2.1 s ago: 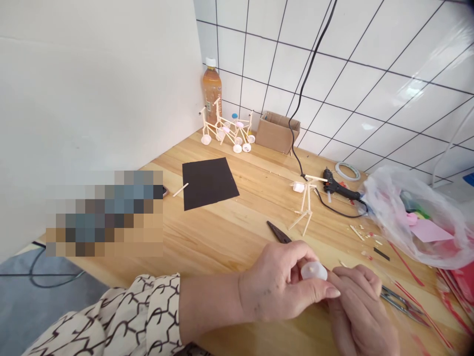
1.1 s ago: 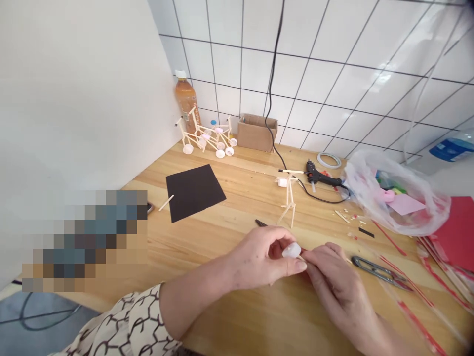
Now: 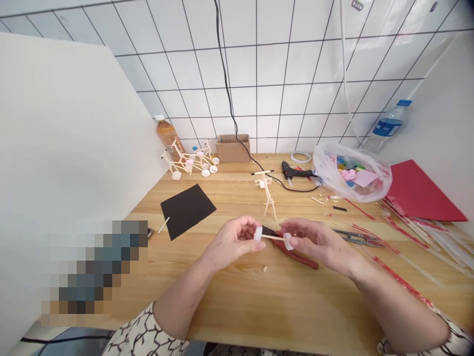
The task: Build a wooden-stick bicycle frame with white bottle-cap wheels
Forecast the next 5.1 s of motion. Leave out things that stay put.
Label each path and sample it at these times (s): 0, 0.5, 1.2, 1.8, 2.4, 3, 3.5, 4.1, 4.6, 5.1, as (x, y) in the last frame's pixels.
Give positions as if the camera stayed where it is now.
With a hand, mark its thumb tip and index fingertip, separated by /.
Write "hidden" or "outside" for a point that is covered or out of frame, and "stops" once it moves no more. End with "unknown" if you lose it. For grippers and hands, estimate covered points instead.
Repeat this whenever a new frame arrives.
wooden axle with two white bottle-cap wheels: (273, 237) (269, 236) (268, 237) (259, 240) (247, 234) (264, 238) (267, 226) stops
red-handled pliers: (285, 248) (285, 248) (285, 248) (274, 236) (289, 246) (329, 229) (364, 214) (370, 220) stops
left hand: (267, 247)/(261, 234) (265, 244)/(255, 237) (264, 245)/(256, 237) (250, 251)/(247, 247) (241, 245)/(240, 237) (255, 247)/(254, 239) (258, 236)/(259, 224) stops
right hand: (287, 239)/(279, 232) (280, 243)/(280, 243) (280, 241)/(280, 245) (290, 255)/(282, 234) (316, 261)/(299, 250) unknown

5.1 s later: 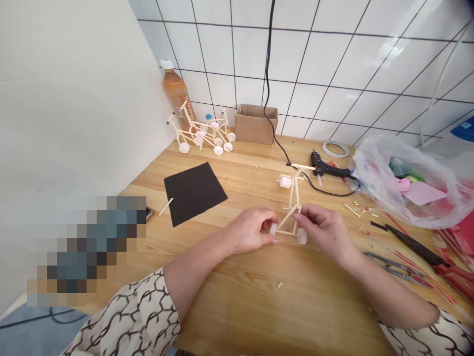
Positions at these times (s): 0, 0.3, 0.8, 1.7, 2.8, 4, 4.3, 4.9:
left hand: (278, 243)/(278, 230) (277, 243)/(278, 229) (276, 243)/(279, 229) (277, 239)/(277, 235) stops
right hand: (293, 215)/(303, 228) (296, 215)/(302, 227) (294, 216)/(298, 226) (294, 218)/(297, 228) (293, 224)/(299, 232) (293, 226)/(300, 236) (293, 227)/(299, 235) (305, 219)/(303, 222)

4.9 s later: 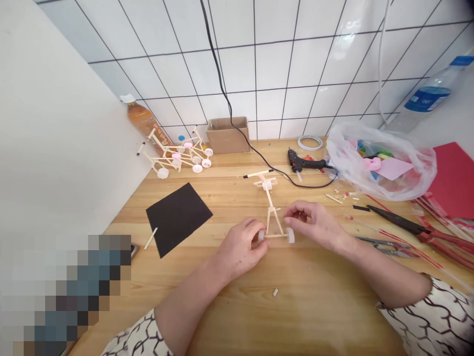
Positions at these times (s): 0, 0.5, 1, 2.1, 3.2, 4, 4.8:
wooden axle with two white bottle-cap wheels: (276, 235) (275, 236) (277, 238) (280, 245) stops
wooden-stick bicycle frame: (270, 200) (256, 201) (262, 195) (252, 207) (268, 215) (268, 207) (300, 234)
left hand: (265, 241)/(266, 238) (264, 241)/(266, 239) (274, 245)/(267, 234) (259, 193)/(258, 196) (285, 192)/(280, 203) (271, 187)/(271, 192) (303, 208)/(300, 222)
right hand: (286, 219)/(286, 222) (275, 224)/(274, 225) (280, 212)/(281, 219) (282, 235)/(282, 240) (313, 192)/(310, 207) (359, 167)/(348, 176) (310, 205)/(310, 201)

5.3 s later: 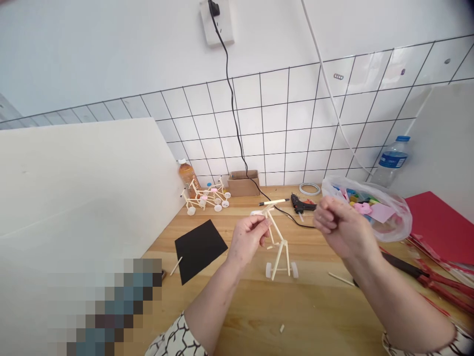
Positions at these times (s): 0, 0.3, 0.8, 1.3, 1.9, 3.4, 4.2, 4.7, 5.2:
wooden-stick bicycle frame: (278, 231) (270, 225) (289, 245) (285, 242) (287, 239) (284, 236) (286, 240) (266, 224) (276, 233)
left hand: (272, 221)/(271, 230) (265, 215)/(264, 225) (283, 232)/(281, 243) (281, 231)/(277, 244) (283, 227)/(281, 239) (278, 226)/(277, 236) (281, 229)/(280, 238) (265, 216)/(263, 222) (275, 222)/(273, 231)
right hand: (322, 199)/(327, 210) (383, 174)/(395, 195) (300, 228)/(296, 218) (338, 193)/(341, 206) (288, 224)/(288, 219) (301, 212)/(300, 209) (307, 215)/(308, 223) (354, 186)/(363, 190) (279, 238)/(285, 244)

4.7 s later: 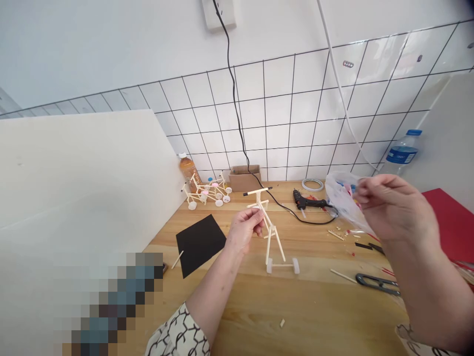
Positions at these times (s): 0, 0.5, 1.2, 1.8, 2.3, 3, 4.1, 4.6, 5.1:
wooden-stick bicycle frame: (267, 221) (279, 229) (281, 235) (265, 227) (276, 237) (279, 236) (294, 238) (282, 229) (277, 229)
left hand: (267, 212)/(265, 218) (277, 218)/(275, 227) (283, 223)/(279, 234) (271, 218)/(269, 222) (284, 227)/(280, 234) (285, 228)/(283, 235) (290, 229)/(291, 240) (279, 220)/(276, 230) unknown
right hand: (363, 181)/(372, 186) (282, 235)/(288, 241) (281, 233)/(291, 247) (324, 195)/(330, 204) (299, 213)/(295, 216) (311, 205)/(312, 216) (286, 225)/(291, 225) (326, 196)/(331, 205) (305, 206)/(304, 208)

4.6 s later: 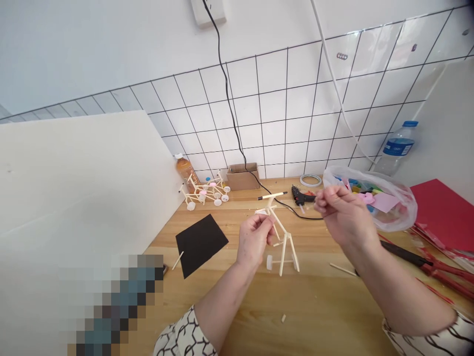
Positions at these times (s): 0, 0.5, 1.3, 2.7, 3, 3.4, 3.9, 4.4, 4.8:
wooden-stick bicycle frame: (280, 225) (274, 226) (264, 226) (262, 229) (260, 226) (269, 233) (263, 229) (267, 232) (268, 233)
right hand: (322, 191)/(328, 200) (302, 202)/(301, 204) (273, 231)/(275, 238) (289, 222)/(299, 231) (306, 203)/(323, 218) (273, 246)/(282, 251) (313, 193)/(332, 213) (280, 238)/(277, 243) (286, 228)/(299, 239)

